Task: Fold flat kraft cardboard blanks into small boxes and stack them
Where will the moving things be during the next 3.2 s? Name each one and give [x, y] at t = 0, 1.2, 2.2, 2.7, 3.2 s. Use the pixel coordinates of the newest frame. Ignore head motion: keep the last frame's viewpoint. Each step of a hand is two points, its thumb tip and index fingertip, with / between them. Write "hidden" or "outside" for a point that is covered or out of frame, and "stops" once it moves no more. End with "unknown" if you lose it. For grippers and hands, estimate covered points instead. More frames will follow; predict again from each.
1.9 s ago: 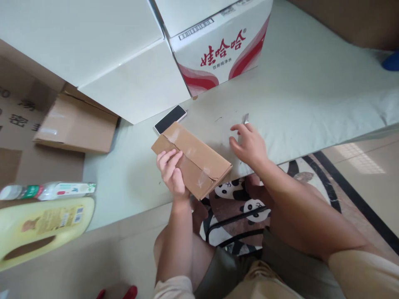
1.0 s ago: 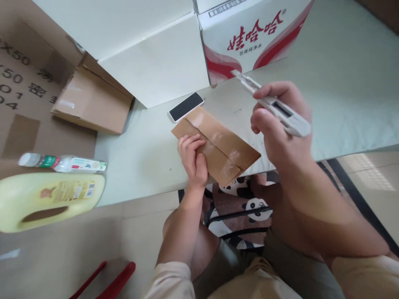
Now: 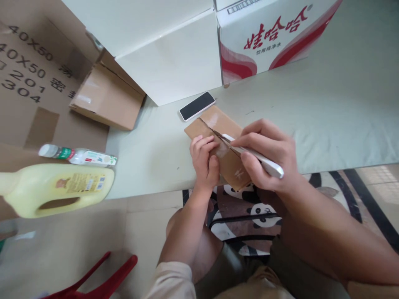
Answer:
small taped kraft cardboard box: [223, 146] [232, 149] [233, 154] [231, 151] [209, 136]
white utility knife: [251, 154] [288, 201] [277, 133] [275, 121] [276, 117]
left hand: [215, 157]/[220, 146] [212, 159]/[220, 146] [210, 161]/[219, 148] [211, 160]/[218, 148] [167, 142]/[183, 140]
right hand: [241, 153]/[228, 151] [278, 206]/[269, 212] unknown

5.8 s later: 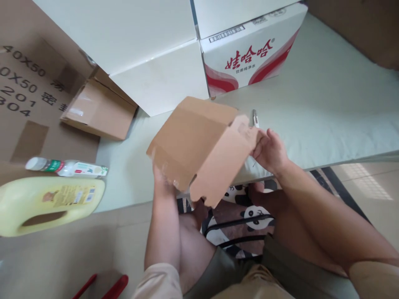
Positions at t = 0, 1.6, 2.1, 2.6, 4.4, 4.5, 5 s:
small taped kraft cardboard box: [201, 149] [221, 147] [388, 92] [304, 48] stops
small kraft cardboard box: [99, 110] [99, 110] [99, 110] [99, 110] [99, 110] [99, 110] [92, 138]
left hand: [159, 143]/[172, 141] [183, 154]/[182, 152] [201, 166]/[201, 164] [205, 163]/[201, 168] [173, 172]/[171, 175] [171, 170]/[169, 172] [163, 169]/[165, 170]
right hand: [263, 127]/[247, 134] [251, 156]/[248, 156] [358, 143]/[375, 147] unknown

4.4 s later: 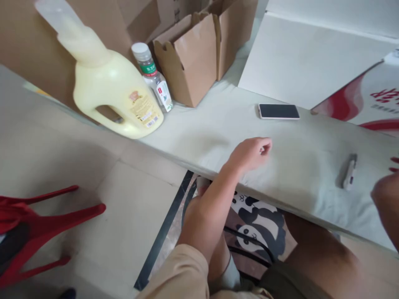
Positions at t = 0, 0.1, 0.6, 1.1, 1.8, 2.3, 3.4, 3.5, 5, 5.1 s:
small taped kraft cardboard box: [236, 29] [236, 29] [236, 29] [236, 27] [308, 112] [316, 124] [352, 172] [360, 172] [320, 165] [320, 164]
small kraft cardboard box: [188, 60] [188, 60] [188, 64] [206, 67] [227, 93] [230, 91] [215, 82] stops
left hand: [262, 154]/[264, 155] [262, 151]/[265, 152] [252, 145]/[254, 146] [252, 141]/[254, 141] [302, 194]/[303, 198] [300, 178]/[303, 181] [311, 153]/[321, 134] [331, 164]/[335, 145] [312, 151]/[317, 148] [310, 150]/[317, 148]
right hand: [385, 158]/[389, 162] [327, 130]/[335, 127] [212, 50]/[203, 24] [229, 52]/[226, 48] [292, 78]/[278, 90] [287, 87]/[284, 96] [396, 205]/outside outside [378, 178]/[370, 167] [383, 182]/[377, 168]

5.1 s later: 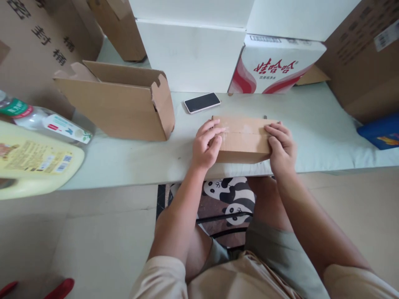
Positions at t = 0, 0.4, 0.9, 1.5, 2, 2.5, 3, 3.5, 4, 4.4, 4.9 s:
white utility knife: [265, 133] [265, 133] [265, 133] [265, 133] [268, 138] [281, 190] [281, 192] [290, 205] [285, 166] [265, 147] [271, 145]
small taped kraft cardboard box: [243, 139] [229, 120] [242, 128] [223, 144] [227, 143] [227, 143] [227, 143] [226, 143] [228, 142] [226, 140] [215, 138]
left hand: [220, 136]/[226, 131] [185, 128]/[192, 123] [215, 139]/[220, 152] [213, 139]/[210, 122] [214, 136]/[213, 123] [213, 136]/[211, 124] [213, 134]/[211, 124] [210, 134]/[211, 124] [211, 133]/[209, 125] [208, 131]/[207, 123] [190, 130]/[191, 134]
right hand: [272, 138]/[267, 129] [260, 154]/[251, 138] [257, 164]/[257, 136] [250, 169]/[239, 156] [269, 151]/[268, 148] [272, 208]/[274, 209] [272, 202]/[266, 204] [276, 214]/[268, 214] [275, 179]/[272, 172] [256, 165]/[256, 158] [240, 167]/[239, 157]

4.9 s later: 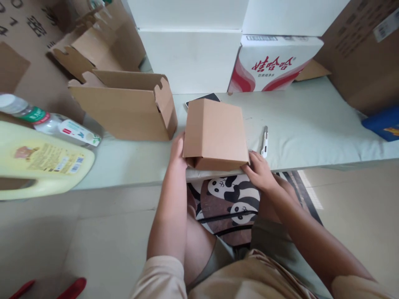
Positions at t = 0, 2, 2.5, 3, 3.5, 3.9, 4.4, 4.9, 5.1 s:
small taped kraft cardboard box: [216, 135] hidden [266, 198] [242, 152] [242, 153] [259, 146] [352, 114] [322, 66] [322, 66]

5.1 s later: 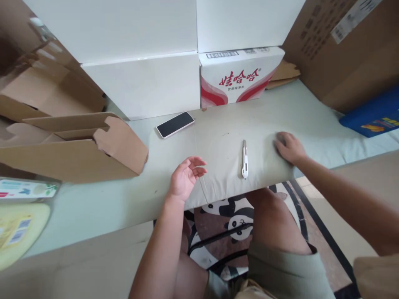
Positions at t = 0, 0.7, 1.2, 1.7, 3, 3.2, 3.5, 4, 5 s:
white utility knife: [245, 159] [245, 159] [245, 159] [245, 159] [245, 159] [245, 159] [245, 159] [251, 157] [296, 127]
small kraft cardboard box: [78, 150] [78, 150] [78, 150] [78, 150] [78, 150] [78, 150] [78, 150] [78, 150] [217, 152]
left hand: [190, 161]/[199, 161] [188, 174]/[184, 184] [196, 171]/[191, 177] [198, 170]/[192, 177] [198, 170]/[194, 175] [199, 170]/[193, 176] [198, 171]/[193, 177] [198, 171]/[193, 182] [262, 188]/[250, 190]
right hand: [276, 138]/[277, 134] [277, 143]/[275, 135] [279, 145]/[277, 136] [280, 145]/[278, 138] [282, 147]/[279, 139] [270, 150]/[266, 141] [238, 173]/[235, 159] [242, 164]/[242, 167] [280, 158]/[266, 149]

